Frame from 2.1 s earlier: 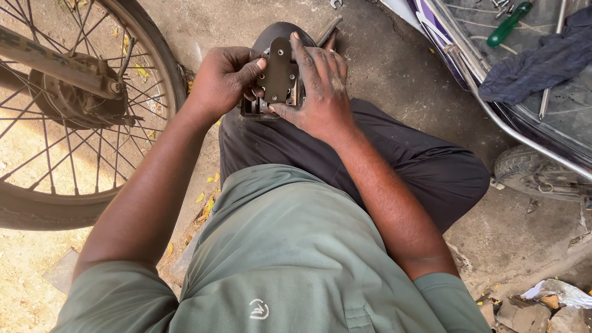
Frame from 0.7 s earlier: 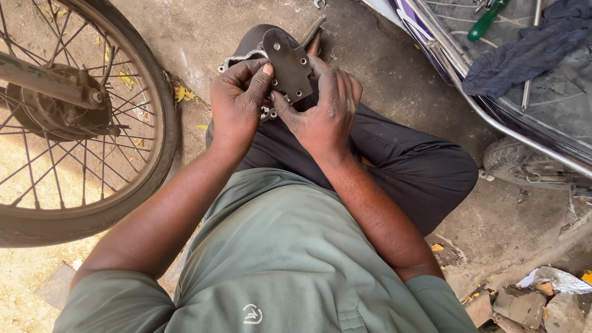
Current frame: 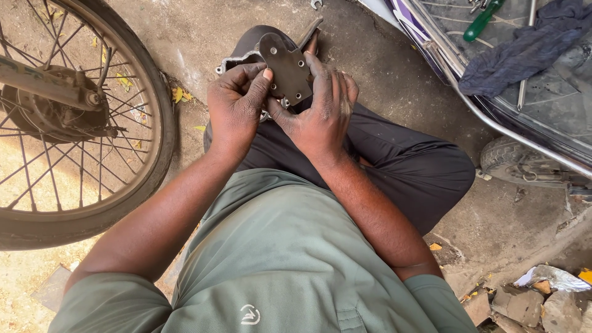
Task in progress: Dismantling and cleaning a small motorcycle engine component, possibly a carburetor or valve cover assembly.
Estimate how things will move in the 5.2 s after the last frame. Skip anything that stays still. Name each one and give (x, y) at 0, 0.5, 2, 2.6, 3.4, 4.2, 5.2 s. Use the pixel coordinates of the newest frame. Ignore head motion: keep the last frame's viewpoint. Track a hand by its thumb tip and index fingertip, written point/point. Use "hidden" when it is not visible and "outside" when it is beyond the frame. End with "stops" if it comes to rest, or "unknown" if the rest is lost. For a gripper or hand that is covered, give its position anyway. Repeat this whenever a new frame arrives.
dark metal baffle plate with holes: (284, 70) (289, 79) (255, 83) (258, 87) (266, 114) stops
metal valve cover with hose: (255, 86) (255, 86) (256, 86) (263, 87) (274, 108) (272, 115) (273, 114)
left hand: (267, 74)/(271, 72) (274, 86)/(276, 85) (248, 78)/(236, 70) (238, 78)/(232, 69) (252, 118)/(244, 100) (256, 117)/(257, 93) (258, 120)/(250, 102)
right hand: (269, 97)/(309, 56) (277, 98)/(310, 60) (261, 100)/(271, 82) (265, 109)/(272, 83) (277, 134)/(288, 110) (287, 117)/(287, 111) (288, 117)/(288, 109)

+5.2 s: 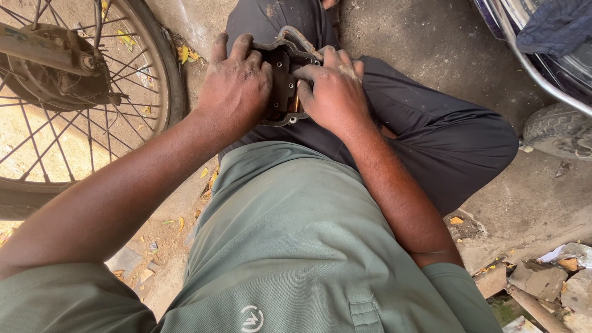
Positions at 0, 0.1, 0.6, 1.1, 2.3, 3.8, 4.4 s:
right hand: (300, 86)/(300, 76) (300, 85)/(300, 74) (299, 87)/(300, 75) (299, 92)/(295, 65) (296, 101)/(299, 76) stops

